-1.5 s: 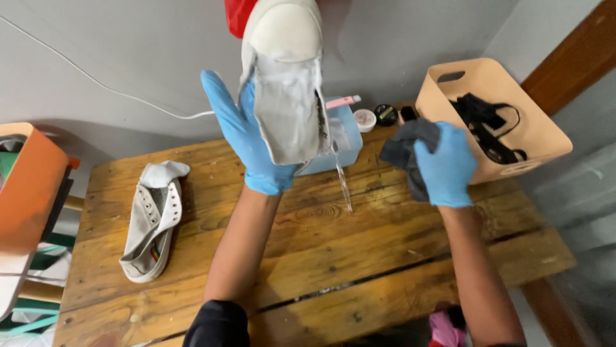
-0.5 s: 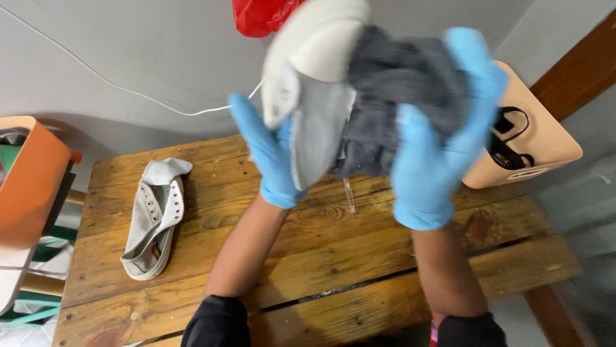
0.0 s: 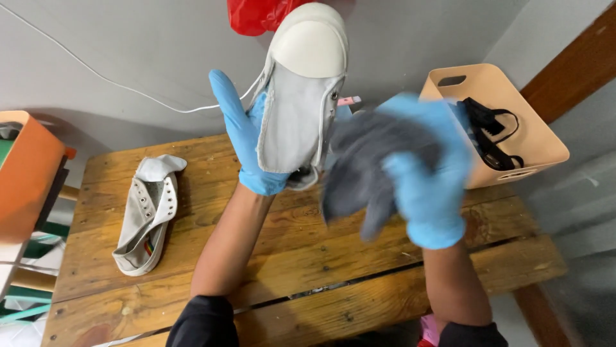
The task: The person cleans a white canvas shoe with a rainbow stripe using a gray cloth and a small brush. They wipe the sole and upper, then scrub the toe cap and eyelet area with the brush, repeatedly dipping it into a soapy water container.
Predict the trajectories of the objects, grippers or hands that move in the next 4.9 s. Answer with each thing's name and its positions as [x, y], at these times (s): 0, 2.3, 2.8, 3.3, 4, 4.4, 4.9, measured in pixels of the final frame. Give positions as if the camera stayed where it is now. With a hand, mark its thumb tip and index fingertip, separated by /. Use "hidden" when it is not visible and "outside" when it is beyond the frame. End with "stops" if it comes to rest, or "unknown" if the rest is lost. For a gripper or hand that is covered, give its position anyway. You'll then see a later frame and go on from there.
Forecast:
white canvas shoe with rainbow stripe: [300, 96] [290, 151] [321, 112] [300, 140] [295, 136] [296, 131] [302, 131]
dark gray cloth: [371, 164] [418, 124] [442, 114] [372, 150] [372, 152] [444, 124] [424, 125]
left hand: [214, 77]/[296, 45] [335, 171]/[358, 162] [320, 134]/[312, 110] [315, 164]/[326, 155] [324, 165]/[333, 150] [329, 155]/[327, 121] [331, 157]/[332, 120]
right hand: [390, 145]/[391, 116] [374, 125]/[399, 93] [428, 94]/[436, 77] [391, 153]/[371, 142] [340, 165]/[349, 142] [455, 100]/[466, 72] [449, 94]/[446, 62]

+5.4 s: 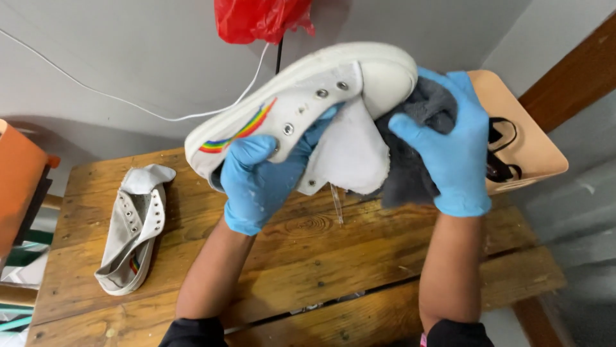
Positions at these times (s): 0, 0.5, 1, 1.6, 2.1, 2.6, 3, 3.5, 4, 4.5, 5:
white canvas shoe with rainbow stripe: [308, 116] [353, 117] [363, 130] [304, 117] [282, 117] [290, 121] [358, 140] [389, 146] [350, 131] [340, 124] [280, 108]
dark gray cloth: [414, 145] [447, 134] [437, 134] [351, 149] [399, 176] [386, 197] stops
left hand: [271, 142]/[305, 84] [323, 156]/[320, 113] [359, 156]/[359, 120] [315, 117]/[310, 100] [291, 106]/[286, 76] [300, 106]/[292, 78] [367, 150]/[376, 120] [354, 153]/[338, 116] [364, 136]/[364, 122] [317, 105]/[323, 90] [226, 92]/[263, 57]
right hand: [398, 115]/[412, 77] [436, 105]/[455, 77] [429, 104]/[435, 91] [328, 141]/[351, 125] [403, 154]/[407, 132] [352, 141]/[350, 114] [390, 96]/[381, 78] [445, 97]/[419, 72] [443, 88]/[430, 70] [365, 127]/[360, 121] [356, 161]/[352, 143]

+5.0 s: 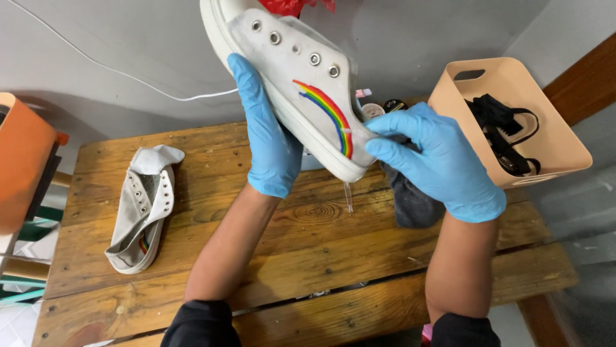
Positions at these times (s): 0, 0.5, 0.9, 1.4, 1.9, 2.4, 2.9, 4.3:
white canvas shoe with rainbow stripe: [294, 87] [314, 106] [326, 104] [315, 82] [339, 108] [345, 111] [350, 128] [333, 114]
left hand: [237, 67]/[276, 30] [248, 64]/[308, 48] [269, 59]/[321, 47] [332, 99]/[328, 76] [293, 66]/[319, 72] [347, 92]/[346, 77] [363, 108]/[358, 85] [364, 78]/[347, 69]
right hand: [371, 148]/[368, 128] [403, 148]/[379, 114] [363, 196]/[357, 165] [363, 143]/[363, 125] [449, 88]/[430, 74] [352, 114]/[382, 80] [360, 137]/[372, 73] [350, 176]/[363, 170]

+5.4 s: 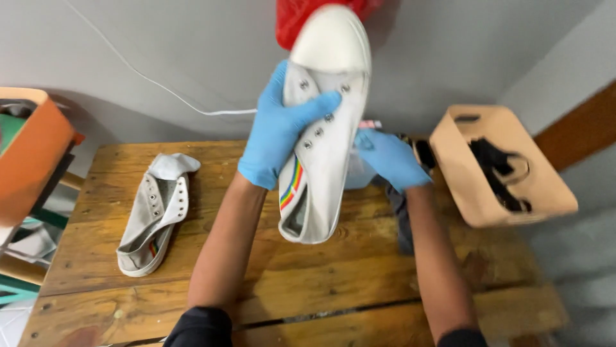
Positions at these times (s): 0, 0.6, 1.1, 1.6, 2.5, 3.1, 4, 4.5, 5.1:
white canvas shoe with rainbow stripe: [325, 125] [320, 124] [326, 135] [337, 136] [335, 144] [337, 144] [342, 151] [344, 153] [351, 160]
clear toothbrush: hidden [376, 156] [377, 156] [418, 131] [407, 132] [401, 137] [412, 141] [402, 150] [420, 141]
left hand: [337, 97]/[323, 62] [359, 104]/[338, 49] [363, 112]/[346, 65] [356, 113]/[345, 57] [354, 122]/[347, 72] [354, 124]/[347, 77] [362, 130]/[356, 83] [362, 132]/[354, 77] [367, 141]/[360, 79]
right hand: [357, 142]/[365, 150] [386, 154]/[389, 158] [385, 152]/[389, 156] [431, 134]/[439, 137] [422, 138]/[432, 146] [418, 142]/[426, 148] [441, 138]/[445, 149] [427, 143]/[435, 153] [443, 136]/[448, 150]

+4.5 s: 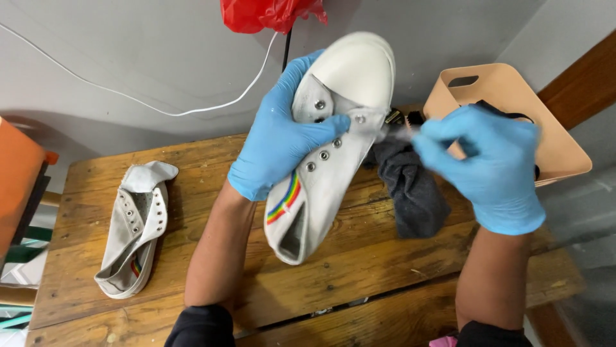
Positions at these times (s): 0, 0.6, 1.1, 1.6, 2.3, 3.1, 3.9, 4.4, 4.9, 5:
white canvas shoe with rainbow stripe: [330, 147] [339, 154] [334, 151] [332, 155] [326, 155] [315, 149] [330, 149] [307, 151] [311, 154] [311, 154]
clear toothbrush: [397, 134] [415, 122] [420, 122] [422, 124] [398, 127] [388, 133] [391, 123] [369, 132] stops
left hand: [347, 121]/[331, 57] [354, 131]/[339, 58] [346, 131]/[329, 55] [344, 129]/[328, 55] [339, 127]/[324, 55] [331, 124]/[317, 53] [340, 123]/[325, 62] [314, 120]/[295, 56] [322, 127]/[301, 64] [322, 125]/[301, 64]
right hand: [424, 122]/[434, 133] [442, 113]/[449, 129] [439, 120]/[445, 132] [442, 118]/[457, 132] [428, 118]/[441, 134] [417, 126]/[428, 136] [417, 121]/[429, 133] [400, 112]/[408, 127] [395, 117]/[407, 133] [392, 119]/[407, 127]

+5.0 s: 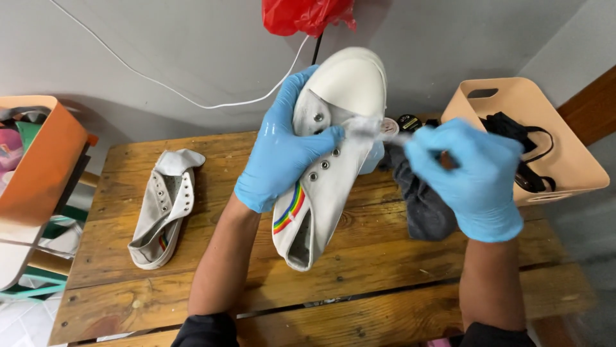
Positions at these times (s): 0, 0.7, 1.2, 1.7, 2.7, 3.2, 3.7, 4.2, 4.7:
white canvas shoe with rainbow stripe: [329, 157] [334, 153] [329, 163] [333, 169] [332, 174] [331, 170] [331, 170] [329, 163] [306, 124]
clear toothbrush: [387, 136] [399, 137] [390, 145] [393, 142] [383, 153] [383, 150] [395, 152] [401, 137] [424, 95]
left hand: [342, 130]/[326, 71] [353, 136]/[331, 70] [342, 133]/[327, 81] [345, 145]/[334, 86] [342, 151]/[337, 91] [346, 145]/[335, 87] [341, 147]/[331, 83] [342, 142]/[330, 82] [312, 102]/[294, 75]
right hand: [410, 128]/[425, 137] [435, 124]/[443, 140] [417, 132]/[428, 140] [424, 126]/[436, 143] [414, 140]/[421, 153] [410, 139]/[421, 147] [429, 136]/[440, 146] [416, 134]/[427, 151] [444, 112]/[447, 126]

